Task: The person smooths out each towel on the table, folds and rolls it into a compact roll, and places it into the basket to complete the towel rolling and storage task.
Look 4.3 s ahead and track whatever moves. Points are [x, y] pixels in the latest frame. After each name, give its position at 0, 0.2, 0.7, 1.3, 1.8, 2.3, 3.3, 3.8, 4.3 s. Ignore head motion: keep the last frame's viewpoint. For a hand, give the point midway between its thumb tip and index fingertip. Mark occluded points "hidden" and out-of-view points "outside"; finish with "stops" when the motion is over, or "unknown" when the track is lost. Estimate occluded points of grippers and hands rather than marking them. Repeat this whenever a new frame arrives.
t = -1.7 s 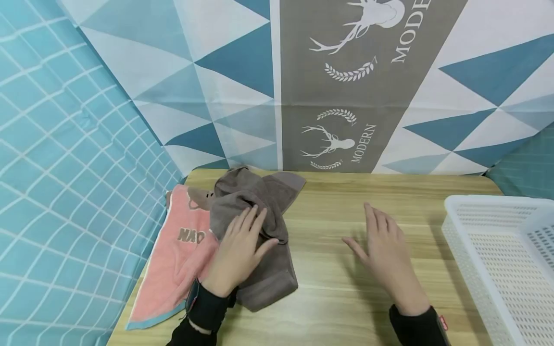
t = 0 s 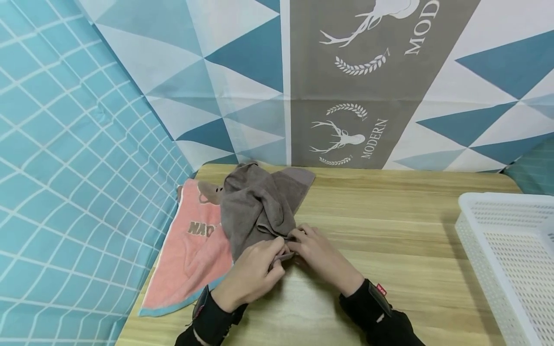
gray-brown towel: [262, 211] [261, 211] [265, 216] [254, 216] [260, 226] [277, 232] [282, 217] [300, 241] [316, 264]
left hand: [272, 264] [266, 261] [231, 240] [181, 229] [169, 204] [185, 179] [109, 152] unknown
right hand: [284, 255] [288, 252] [293, 239] [305, 226] [342, 212] [386, 214] [470, 230] unknown

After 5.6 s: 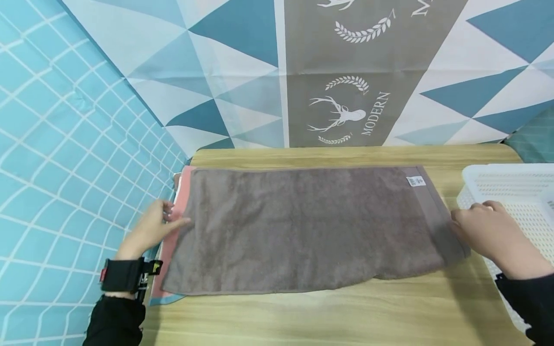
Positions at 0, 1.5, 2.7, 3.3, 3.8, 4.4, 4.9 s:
gray-brown towel: [312, 227] [306, 227] [308, 223] [311, 219] [314, 222] [312, 217] [314, 204]
left hand: [175, 214] [174, 277] [177, 272] [164, 261] [148, 238] [146, 222] [151, 184]
right hand: [455, 229] [397, 243] [431, 237] [465, 260] [462, 265] [489, 245] [477, 190]

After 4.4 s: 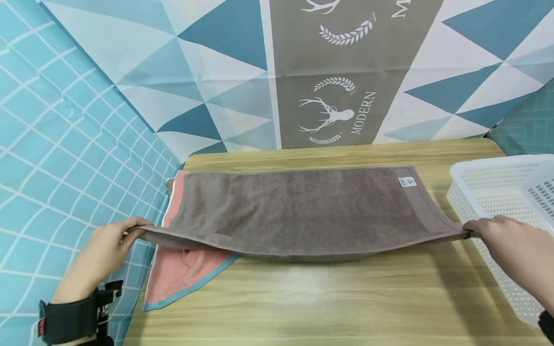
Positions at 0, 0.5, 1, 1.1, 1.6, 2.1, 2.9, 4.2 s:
gray-brown towel: [305, 215] [306, 203] [306, 193] [305, 193] [303, 194] [305, 196] [307, 194] [318, 195]
left hand: [139, 227] [143, 189] [162, 168] [166, 166] [170, 162] [170, 200] [164, 213] [203, 213]
right hand: [475, 235] [461, 183] [433, 157] [429, 156] [407, 152] [338, 175] [244, 204] [215, 188]

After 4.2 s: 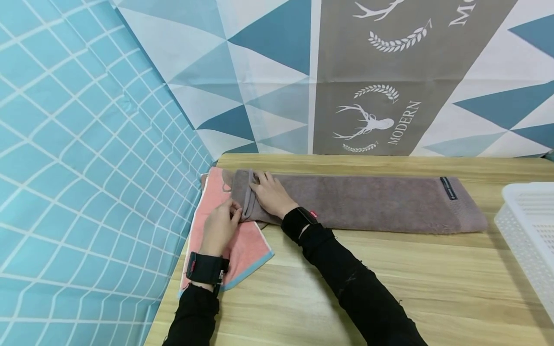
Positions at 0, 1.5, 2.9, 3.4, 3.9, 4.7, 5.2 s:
gray-brown towel: [351, 203] [361, 203] [371, 203] [378, 204] [380, 203] [383, 203] [391, 203]
left hand: [235, 211] [244, 214] [259, 209] [286, 213] [279, 210] [289, 209] [314, 212]
right hand: [247, 187] [240, 187] [254, 185] [278, 186] [275, 189] [277, 184] [302, 185]

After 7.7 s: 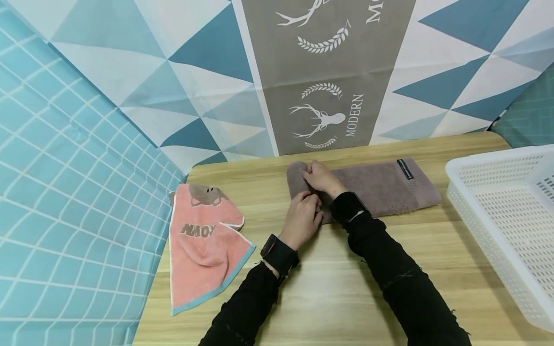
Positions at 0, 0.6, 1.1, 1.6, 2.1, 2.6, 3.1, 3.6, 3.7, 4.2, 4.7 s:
gray-brown towel: [357, 190] [358, 190] [356, 192] [359, 192] [361, 191] [367, 189] [371, 188] [368, 188] [366, 189] [350, 191] [358, 193]
left hand: [317, 210] [312, 204] [291, 196] [302, 191] [311, 184] [334, 178] [340, 174] [327, 166] [325, 165] [316, 168] [340, 172]
right hand: [302, 175] [302, 178] [301, 188] [299, 208] [310, 200] [334, 200] [327, 211] [330, 206] [327, 207] [314, 207] [335, 214]

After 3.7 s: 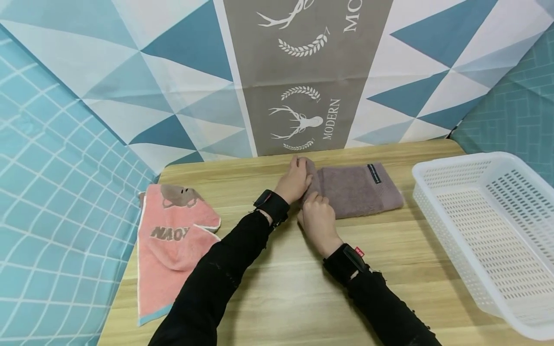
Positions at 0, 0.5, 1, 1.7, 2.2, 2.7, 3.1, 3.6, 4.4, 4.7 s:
gray-brown towel: [342, 190] [327, 192] [335, 194] [338, 193] [329, 188] [328, 190] [337, 185] [328, 195] [323, 197] [322, 202]
left hand: [303, 166] [295, 169] [318, 174] [323, 176] [304, 180] [305, 188] [310, 195] [318, 194] [314, 206] [312, 211]
right hand: [305, 207] [293, 207] [312, 214] [304, 208] [313, 205] [315, 205] [318, 204] [324, 199] [326, 207] [323, 212]

